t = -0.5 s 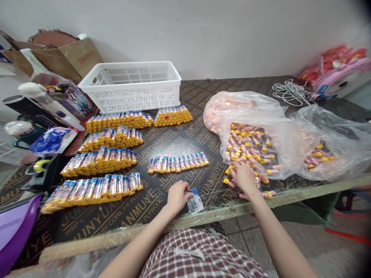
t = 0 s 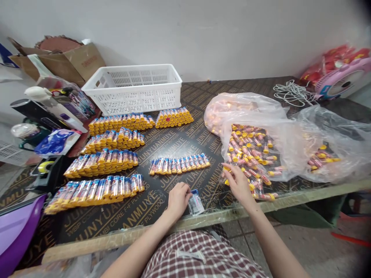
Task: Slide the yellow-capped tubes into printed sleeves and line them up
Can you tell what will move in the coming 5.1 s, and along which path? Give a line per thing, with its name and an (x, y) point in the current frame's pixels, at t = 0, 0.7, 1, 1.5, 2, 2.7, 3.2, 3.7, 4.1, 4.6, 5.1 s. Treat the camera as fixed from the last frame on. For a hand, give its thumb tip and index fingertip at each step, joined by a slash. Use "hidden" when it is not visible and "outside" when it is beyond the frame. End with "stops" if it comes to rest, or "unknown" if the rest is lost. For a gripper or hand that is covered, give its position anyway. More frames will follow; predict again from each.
pink tube with yellow cap: (227, 168) (200, 180) (195, 183) (192, 188) (196, 195) (197, 198) (174, 164) stops
clear sleeve with blue print: (195, 202) (184, 178) (186, 178) (186, 183) (194, 190) (196, 193) (174, 161) stops
pink tube with yellow cap: hidden (230, 185) (230, 185) (230, 185) (230, 185) (230, 185) (230, 185) (229, 184) (214, 179) (204, 183) (198, 185)
clear sleeve with blue print: hidden hidden hidden hidden hidden hidden (195, 201) (196, 202) (195, 201) (189, 179) (188, 179)
left hand: (191, 194)/(190, 195) (180, 172)/(179, 174) (179, 171)/(178, 175) (181, 172)/(180, 177) (197, 185)/(196, 189) (200, 189)/(198, 190) (175, 161)/(172, 155) (194, 193)/(192, 194) (191, 191)/(190, 193) (186, 174)/(184, 176) (182, 172)/(181, 176)
right hand: (225, 170)/(222, 165) (206, 190)/(204, 184) (203, 192)/(199, 186) (200, 197)/(193, 188) (201, 202)/(198, 176) (201, 206)/(200, 177) (207, 188)/(211, 169) (227, 184)/(224, 182) (217, 180)/(214, 175) (211, 191)/(209, 185) (206, 194)/(202, 188)

